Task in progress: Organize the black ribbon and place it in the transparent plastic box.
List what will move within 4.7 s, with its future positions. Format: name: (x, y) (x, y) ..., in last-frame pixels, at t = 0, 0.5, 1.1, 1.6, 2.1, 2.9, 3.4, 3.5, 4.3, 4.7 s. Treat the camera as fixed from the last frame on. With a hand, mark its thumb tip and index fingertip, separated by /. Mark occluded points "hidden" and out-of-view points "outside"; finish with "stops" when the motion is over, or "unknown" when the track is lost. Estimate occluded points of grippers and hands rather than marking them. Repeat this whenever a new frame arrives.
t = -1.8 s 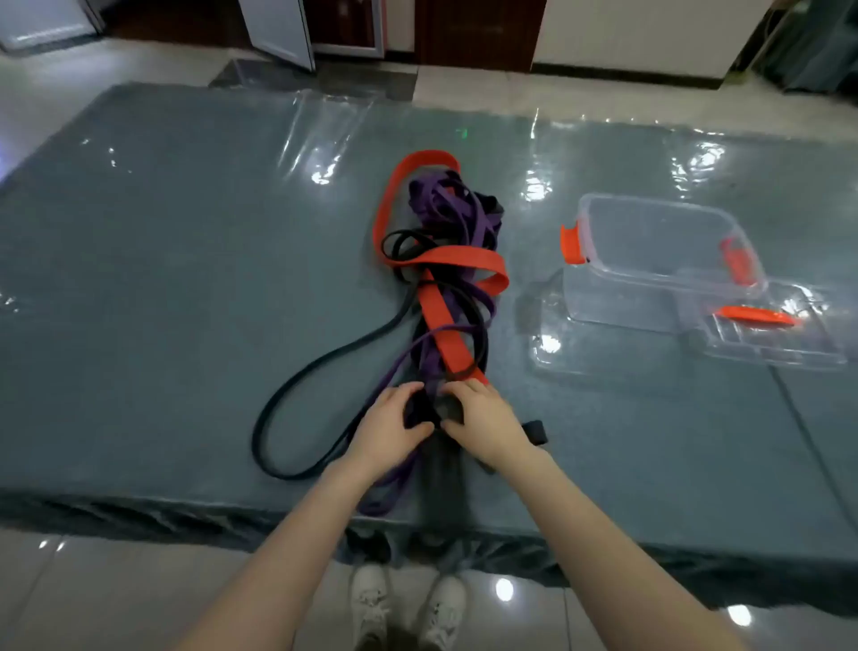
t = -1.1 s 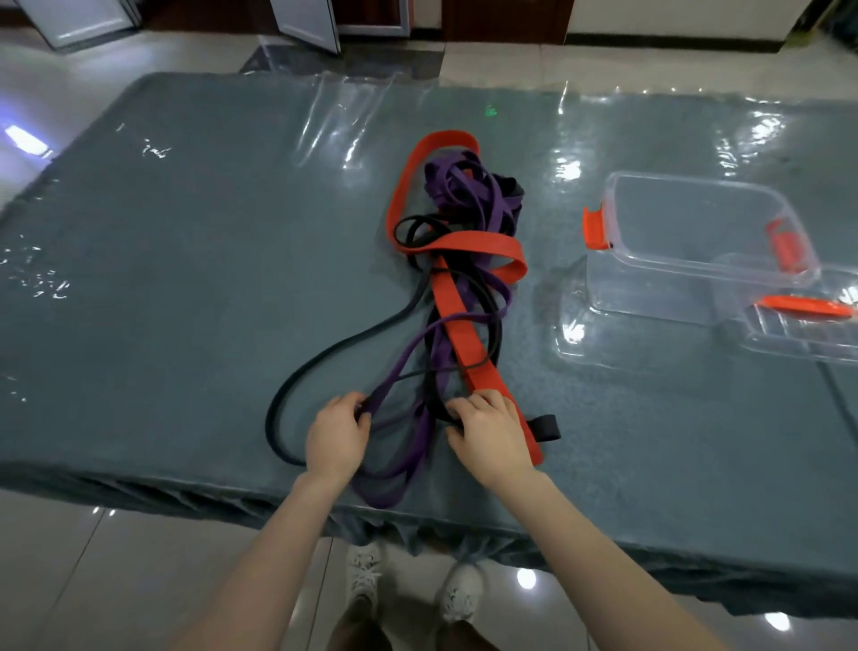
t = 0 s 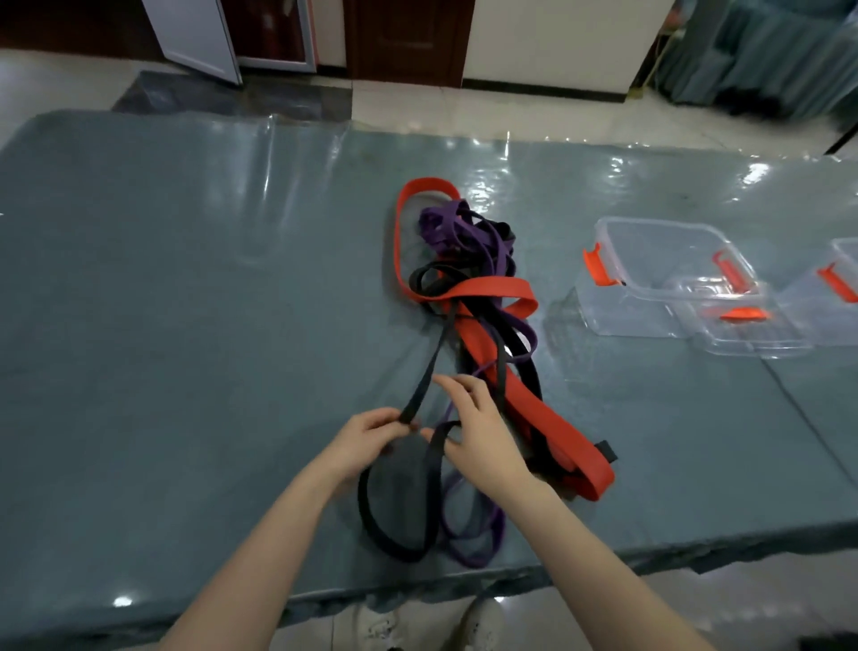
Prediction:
thin black ribbon: (409, 450) (371, 423) (414, 401) (436, 400) (443, 413) (414, 380) (435, 371) (415, 370) (383, 306) (385, 287)
left hand: (409, 428)/(422, 424) (393, 433)/(400, 418) (418, 324)/(427, 355) (477, 364)/(463, 367) (475, 368)/(471, 371) (437, 379)/(440, 359) (448, 336)/(457, 332) (435, 337)/(450, 323) (398, 275)/(416, 264) (365, 210)/(377, 184)
right hand: (428, 431)/(434, 380) (417, 420)/(406, 359) (445, 388)/(435, 393) (454, 395)/(442, 388) (471, 407)/(463, 390) (445, 351)/(430, 329) (472, 366)/(441, 336) (476, 357)/(459, 310) (430, 299)/(437, 302) (394, 312)/(405, 307)

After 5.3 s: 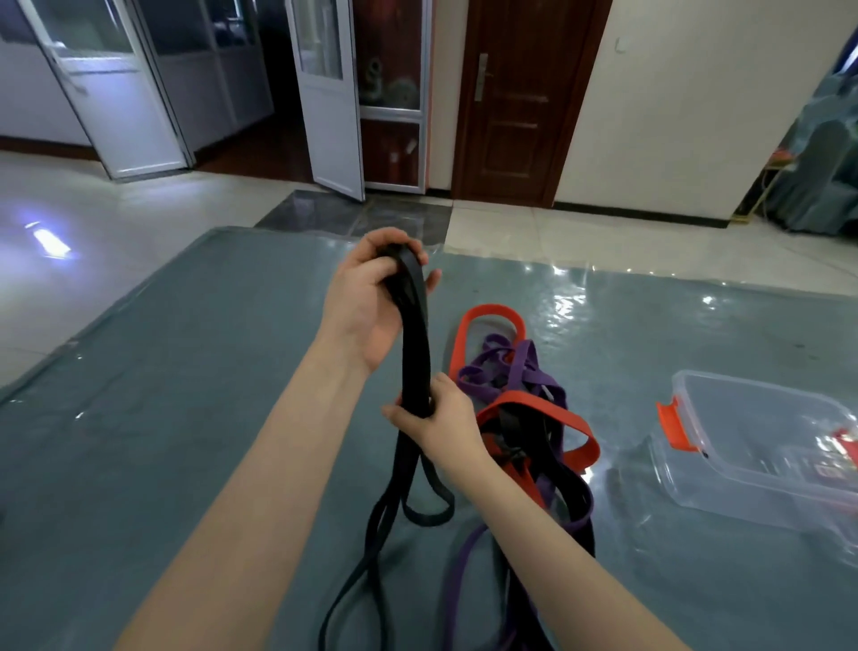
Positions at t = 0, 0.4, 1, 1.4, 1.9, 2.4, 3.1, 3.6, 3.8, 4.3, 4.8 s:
thin black ribbon: (413, 383) (401, 350) (333, 432) (317, 402) (324, 481) (309, 480) stops
wide black ribbon: (536, 450) (536, 450) (536, 450) (536, 450) (536, 450) (536, 450) (525, 441) (534, 439) (532, 447) (566, 427) (625, 317)
orange ribbon: (523, 405) (523, 405) (523, 405) (523, 405) (523, 405) (523, 405) (523, 405) (523, 405) (523, 405) (529, 399) (515, 472)
left hand: (407, 268)/(412, 242) (276, 245)/(271, 209) (372, 449)/(346, 373) (331, 413)/(327, 392) (348, 503)/(345, 462) (415, 524)/(402, 455) (516, 424)/(501, 425) (523, 444)/(526, 430) (526, 453)/(532, 443) (520, 421)/(532, 391) (646, 364)/(608, 258)
right hand: (384, 409)/(402, 410) (408, 382)/(418, 377) (337, 403)/(338, 385) (329, 396)/(349, 352) (366, 496)/(366, 462) (442, 517)/(445, 484) (532, 474)/(532, 438) (541, 465)/(548, 424) (512, 474)/(525, 426) (564, 429)/(575, 408) (645, 285)/(659, 254)

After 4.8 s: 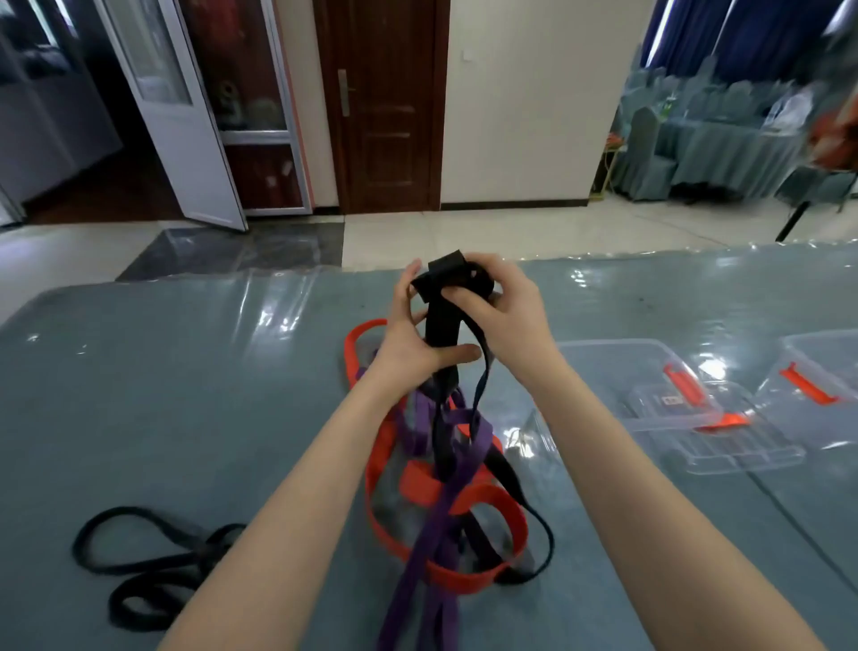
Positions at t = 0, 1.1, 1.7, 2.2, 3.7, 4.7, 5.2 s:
thin black ribbon: (161, 564) (161, 564) (161, 564) (161, 564) (104, 563) (116, 489) (412, 497)
wide black ribbon: (449, 315) (458, 210) (442, 241) (417, 232) (197, 560) (139, 460) (427, 450)
left hand: (477, 354)/(425, 264) (467, 321)/(445, 301) (440, 179)/(436, 145) (446, 119)/(431, 91) outside/(161, 540) (146, 480)/(124, 459) (418, 460)/(395, 428)
right hand: (445, 287)/(448, 257) (460, 127)/(476, 85) (435, 276)/(467, 231) (360, 320)/(384, 261) outside/(205, 551) (152, 489)/(148, 455) (438, 463)/(450, 432)

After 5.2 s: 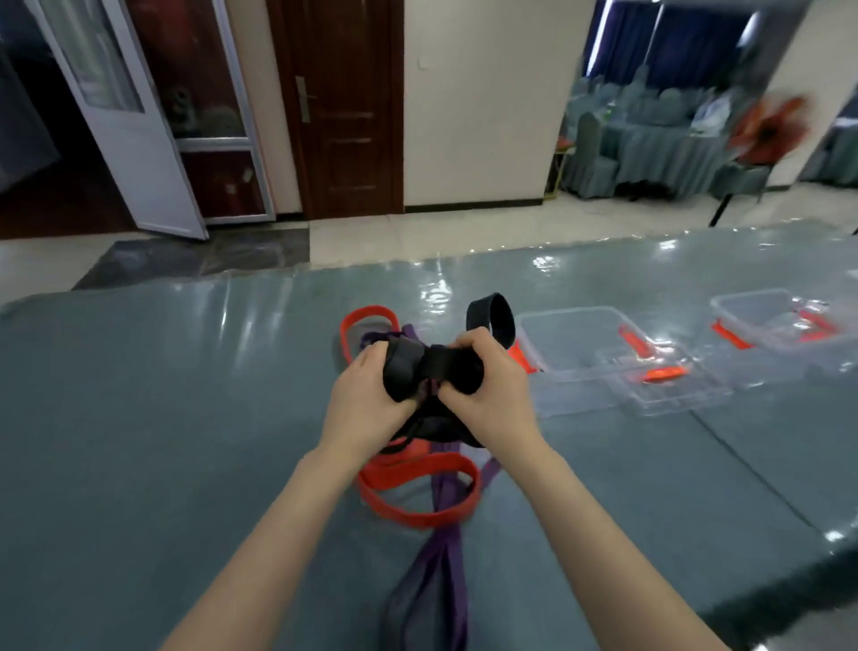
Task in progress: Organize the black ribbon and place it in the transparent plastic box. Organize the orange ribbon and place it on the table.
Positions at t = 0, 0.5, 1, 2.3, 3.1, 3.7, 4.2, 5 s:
thin black ribbon: (426, 409) (818, 482) outside outside outside outside outside outside
wide black ribbon: (436, 372) (838, 433) outside outside outside outside outside outside
left hand: (426, 389)/(405, 365) (762, 438)/(751, 408) outside outside outside outside/(837, 419) outside/(851, 427) (806, 482)/(780, 481)
right hand: (443, 386)/(452, 359) (834, 458)/outside outside outside outside outside outside (829, 453)/(803, 452)

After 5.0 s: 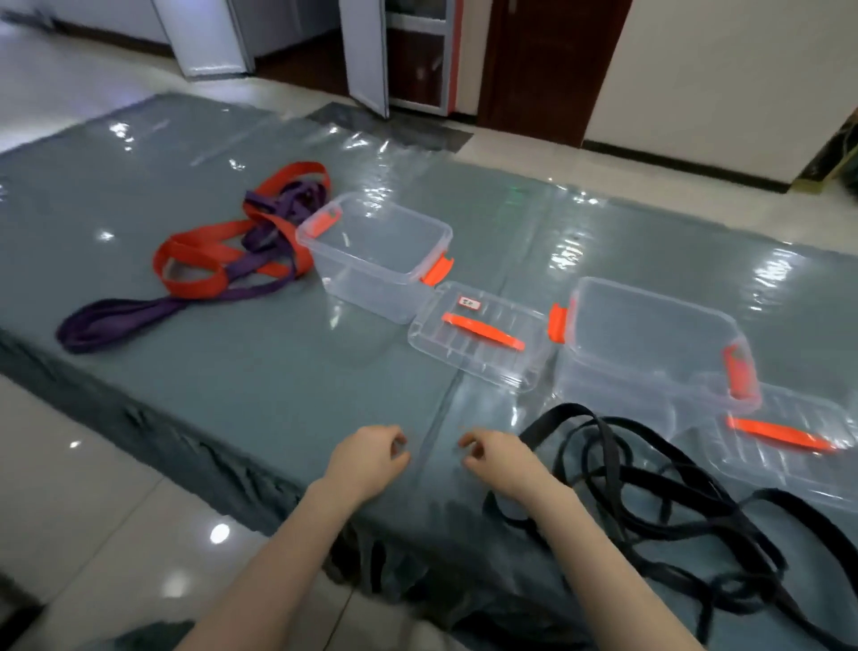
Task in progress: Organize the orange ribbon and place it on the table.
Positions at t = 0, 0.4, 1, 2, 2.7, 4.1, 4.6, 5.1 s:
orange ribbon: (228, 242) (228, 242) (228, 242) (230, 250) (204, 189) (161, 110) (120, 124) (109, 81)
left hand: (406, 452)/(401, 442) (239, 465)/(232, 460) (155, 362)/(159, 362) (194, 240)/(188, 228) (156, 146)/(166, 140) (109, 57)/(89, 31) (59, 49)/(36, 29) outside
right hand: (467, 457)/(459, 445) (304, 411)/(307, 405) (226, 346)/(234, 345) (191, 255)/(204, 248) (170, 186)/(199, 164) (144, 101)/(152, 72) (132, 178)/(167, 146) (111, 128)/(130, 88)

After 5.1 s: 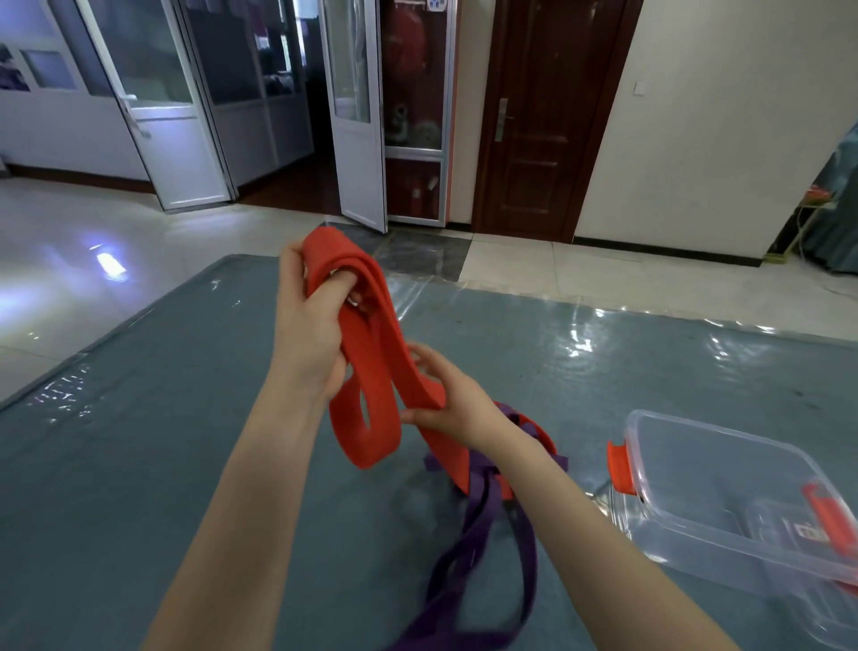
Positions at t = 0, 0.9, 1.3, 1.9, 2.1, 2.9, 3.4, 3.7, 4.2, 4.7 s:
orange ribbon: (373, 342) (450, 309) (487, 311) (401, 451) (384, 471) (371, 465) (437, 397) (499, 439) outside hidden
purple ribbon: (483, 490) (483, 490) (483, 490) (456, 459) (437, 457) (491, 438) (558, 524) (558, 524) (558, 524) hidden
left hand: (352, 272)/(334, 255) (454, 368)/(443, 320) (494, 365)/(485, 342) (412, 429)/(397, 425) (383, 459)/(372, 461) (352, 457)/(338, 459) (455, 421)/(437, 399) (520, 421)/(504, 395) outside/(851, 584) unknown
right hand: (398, 418)/(406, 348) (494, 243)/(493, 232) (533, 244)/(533, 232) (448, 480)/(450, 419) (445, 481)/(433, 420) (489, 423)/(493, 396) (458, 449)/(480, 362) (494, 502)/(530, 383) outside/(825, 617) unknown

